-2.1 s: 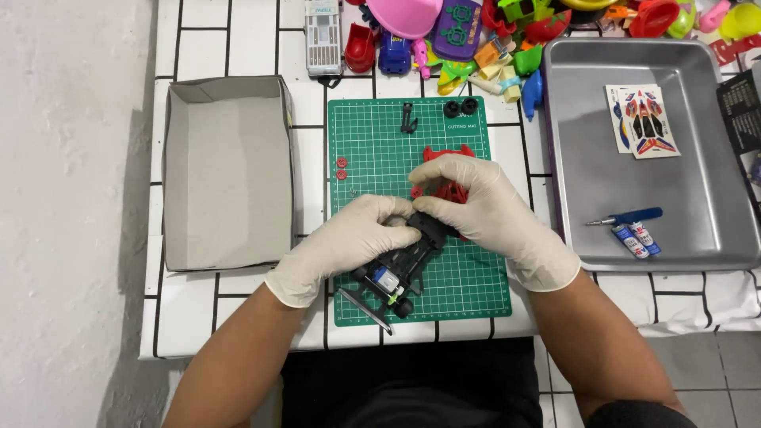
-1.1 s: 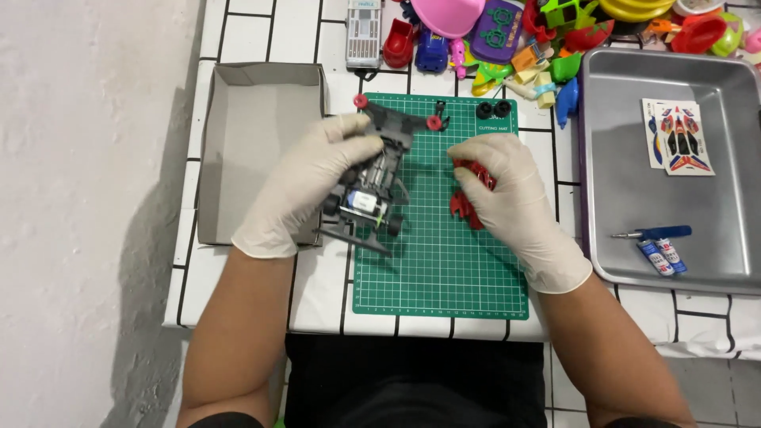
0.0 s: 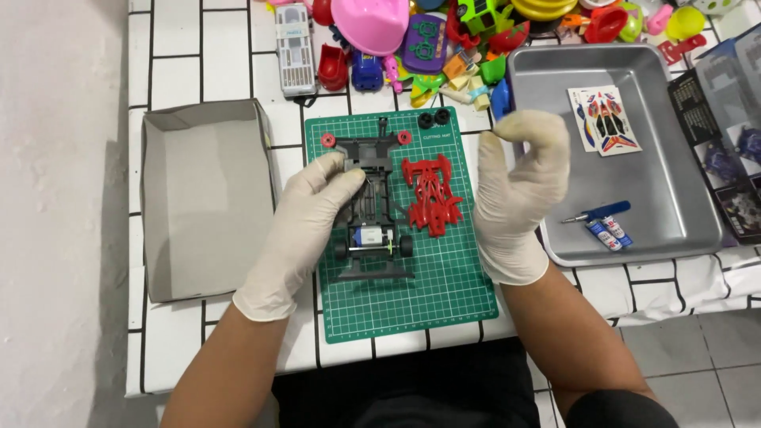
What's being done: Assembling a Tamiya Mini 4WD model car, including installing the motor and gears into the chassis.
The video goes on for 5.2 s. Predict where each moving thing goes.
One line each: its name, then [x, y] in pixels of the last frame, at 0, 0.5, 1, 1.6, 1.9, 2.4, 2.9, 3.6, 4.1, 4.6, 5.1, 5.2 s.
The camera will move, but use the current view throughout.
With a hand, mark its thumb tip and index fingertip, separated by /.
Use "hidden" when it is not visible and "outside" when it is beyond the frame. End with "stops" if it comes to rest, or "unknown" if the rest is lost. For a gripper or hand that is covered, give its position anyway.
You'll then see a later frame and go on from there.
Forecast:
black model car chassis with motor: [371, 207] [346, 188] [304, 171] [323, 170] [325, 170] [330, 172] [329, 174] [311, 163] [288, 136] [290, 131] [318, 135] [322, 136]
small red guide roller: hidden hidden hidden [401, 176] [390, 217] [384, 219] [380, 221] [375, 203] [369, 144] [352, 106] [375, 93] [379, 92]
small red guide roller: hidden hidden hidden hidden hidden hidden hidden hidden hidden [382, 174] [409, 167] [409, 170]
left hand: [365, 171]/[362, 160] [341, 155]/[333, 143] [296, 136]/[287, 120] [300, 138]/[293, 126] [306, 140]/[297, 126] [316, 142]/[311, 125] [320, 139]/[311, 121] [291, 132]/[277, 117] [256, 121]/[247, 117] [267, 126]/[263, 123] [305, 137]/[298, 140] [314, 139]/[307, 140]
right hand: [479, 128]/[502, 134] [457, 126]/[471, 105] [353, 178]/[341, 171] [410, 178]/[401, 160] [395, 225]/[389, 208] [392, 224]/[381, 207] [385, 228]/[377, 210] [388, 224]/[392, 208] [322, 191]/[325, 183] [387, 177]/[380, 161] [409, 177]/[411, 155] [409, 180]/[414, 156]

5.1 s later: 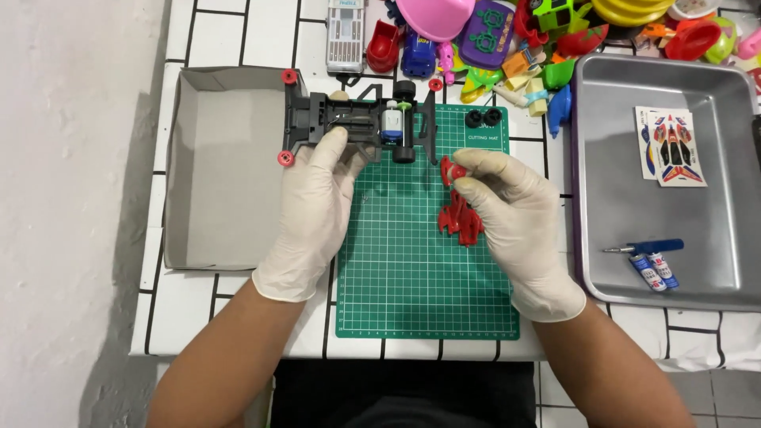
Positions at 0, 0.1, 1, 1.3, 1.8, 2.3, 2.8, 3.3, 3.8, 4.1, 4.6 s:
black model car chassis with motor: [360, 121] [365, 122] [374, 127] [372, 127] [371, 129] [371, 130] [366, 126] [368, 127] [412, 187] [417, 197] [410, 195]
small red guide roller: [435, 84] [439, 85] [452, 96] [451, 96] [452, 99] [453, 102] [445, 94] [450, 103] [472, 245] [470, 254] [444, 261]
small red guide roller: [457, 172] [456, 176] [448, 174] [446, 176] [445, 178] [443, 181] [440, 173] [435, 182] [409, 268] [403, 271] [373, 257]
left hand: [347, 121]/[337, 122] [355, 125]/[348, 124] [362, 135]/[357, 120] [365, 135]/[358, 118] [368, 140]/[354, 119] [368, 136]/[354, 116] [359, 132]/[350, 111] [356, 130]/[352, 121] [406, 164]/[416, 157] [416, 176]/[418, 166] [407, 170]/[400, 155]
right hand: [451, 181]/[458, 158] [451, 184]/[461, 159] [446, 180]/[448, 155] [443, 182]/[444, 158] [440, 185]/[442, 158] [443, 185]/[440, 161] [436, 190]/[447, 165] [479, 178]/[480, 175] [485, 161]/[473, 144] [446, 195]/[441, 180] [435, 212]/[429, 192]

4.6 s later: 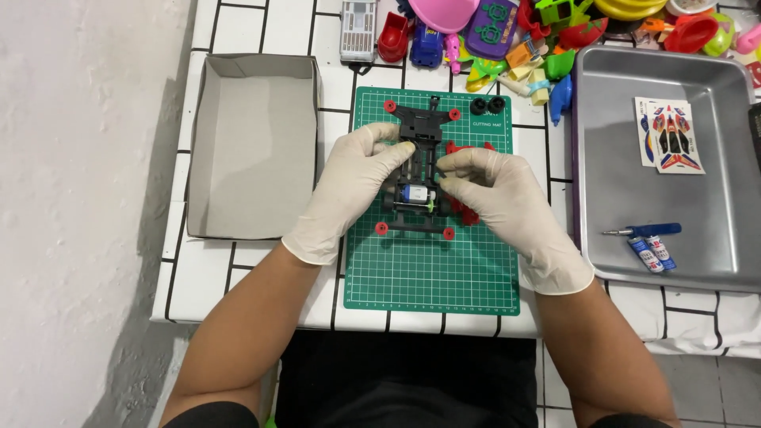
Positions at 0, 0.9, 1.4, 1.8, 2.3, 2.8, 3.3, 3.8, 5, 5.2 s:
black model car chassis with motor: [417, 170] [426, 189] [428, 190] [430, 186] [428, 187] [430, 190] [431, 190] [432, 188] [431, 190] [416, 188]
small red guide roller: [448, 233] [453, 260] [451, 264] [446, 263] [445, 265] [449, 267] [451, 265] [451, 263] [446, 265] [439, 258]
small red guide roller: [382, 228] [389, 242] [391, 243] [387, 239] [385, 239] [388, 242] [392, 242] [396, 242] [389, 244] [378, 242]
left hand: [415, 145]/[409, 134] [427, 170]/[425, 146] [428, 174]/[425, 145] [428, 172]/[435, 164] [428, 172]/[437, 171] [430, 176]/[438, 177] [430, 175]/[441, 173] [431, 175]/[442, 171] [421, 162]/[432, 162] [370, 115]/[366, 104]
right hand: [441, 186]/[436, 168] [434, 179]/[432, 145] [438, 174]/[436, 153] [437, 173]/[437, 152] [438, 178]/[439, 154] [436, 180]/[440, 151] [441, 176]/[438, 150] [448, 174]/[437, 147] [445, 169]/[440, 130] [435, 167]/[420, 132]

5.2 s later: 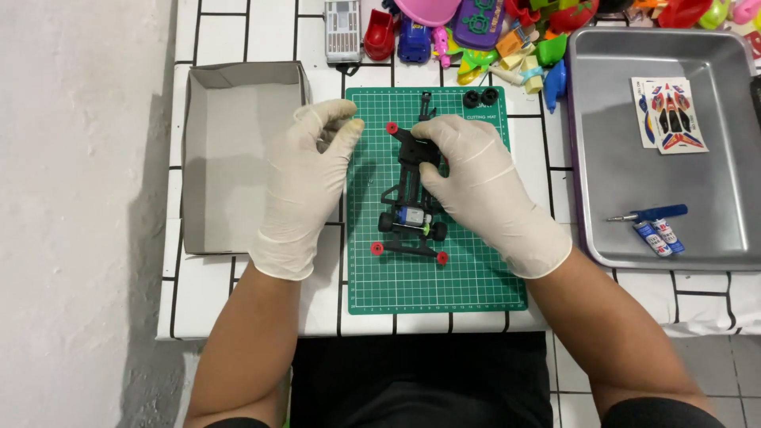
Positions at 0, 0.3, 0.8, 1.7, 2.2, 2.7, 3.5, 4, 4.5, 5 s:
black model car chassis with motor: [413, 190] [397, 199] [402, 200] stops
left hand: [360, 120]/[355, 108] [361, 166]/[361, 160] [373, 173]/[369, 169] [424, 132]/[424, 132] [431, 138]/[437, 136] [420, 131]/[428, 123] [409, 195]/[405, 193] [409, 196]/[404, 203] [405, 190]/[406, 178] [395, 178]/[373, 187]
right hand: [430, 167]/[413, 132] [409, 175]/[396, 152] [409, 175]/[400, 146] [435, 145]/[437, 131] [431, 141]/[436, 132] [433, 138]/[435, 131] [448, 157]/[439, 157] [448, 151]/[438, 148] [448, 151]/[437, 149] [432, 215]/[433, 200]

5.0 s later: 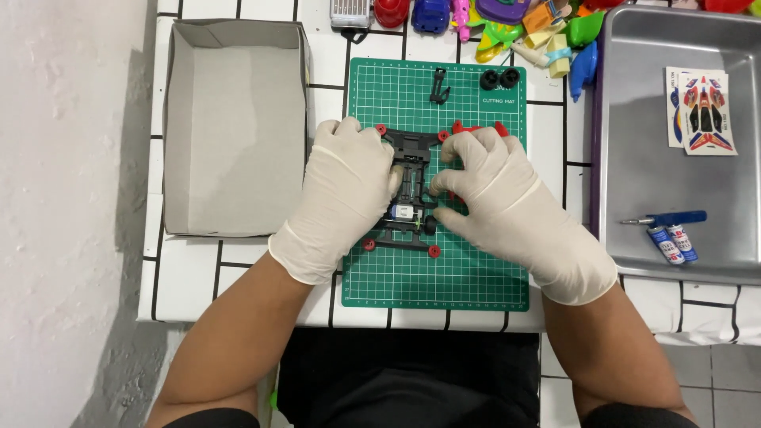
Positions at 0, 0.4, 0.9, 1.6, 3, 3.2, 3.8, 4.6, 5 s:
black model car chassis with motor: [407, 190] [406, 190] [386, 176] [377, 170] [418, 197] [417, 200] stops
small red guide roller: [434, 251] [433, 251] [419, 240] [416, 236] [439, 251] stops
small red guide roller: [370, 244] [367, 245] [348, 239] [341, 238] [373, 245] [374, 249] stops
left hand: [398, 164]/[374, 172] [396, 164]/[374, 175] [369, 148]/[351, 164] [358, 149]/[348, 152] [443, 158]/[427, 123] [445, 160]/[427, 131] [431, 163]/[423, 130] [433, 159]/[432, 124] [434, 159]/[433, 124]
right hand: [436, 208]/[438, 191] [441, 203]/[443, 191] [430, 195]/[425, 185] [420, 189]/[422, 190] [454, 132]/[454, 131] [451, 132]/[453, 132] [453, 131]/[454, 129] [448, 127]/[447, 124] [448, 127]/[448, 126]

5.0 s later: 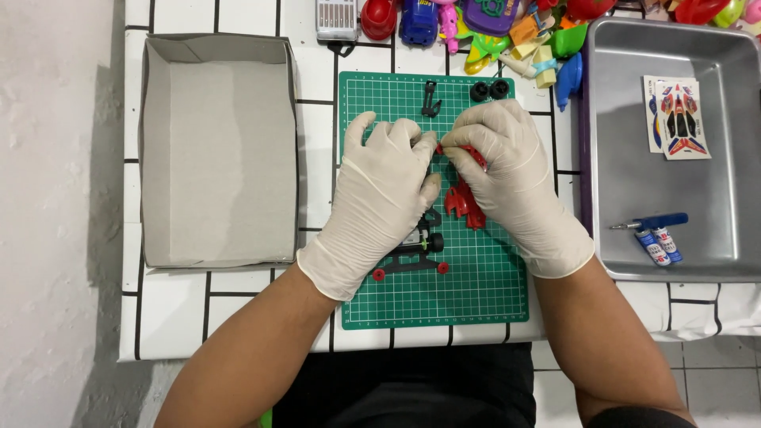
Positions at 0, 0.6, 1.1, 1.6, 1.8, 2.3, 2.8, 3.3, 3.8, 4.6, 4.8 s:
right hand: [446, 141]/[446, 141] [443, 144]/[449, 147] [446, 152]/[450, 145] [445, 148]/[447, 145] [447, 147]/[449, 147] [450, 149]/[450, 151] [452, 149]/[452, 150] [452, 153]/[451, 145] [452, 154]/[452, 153] stops

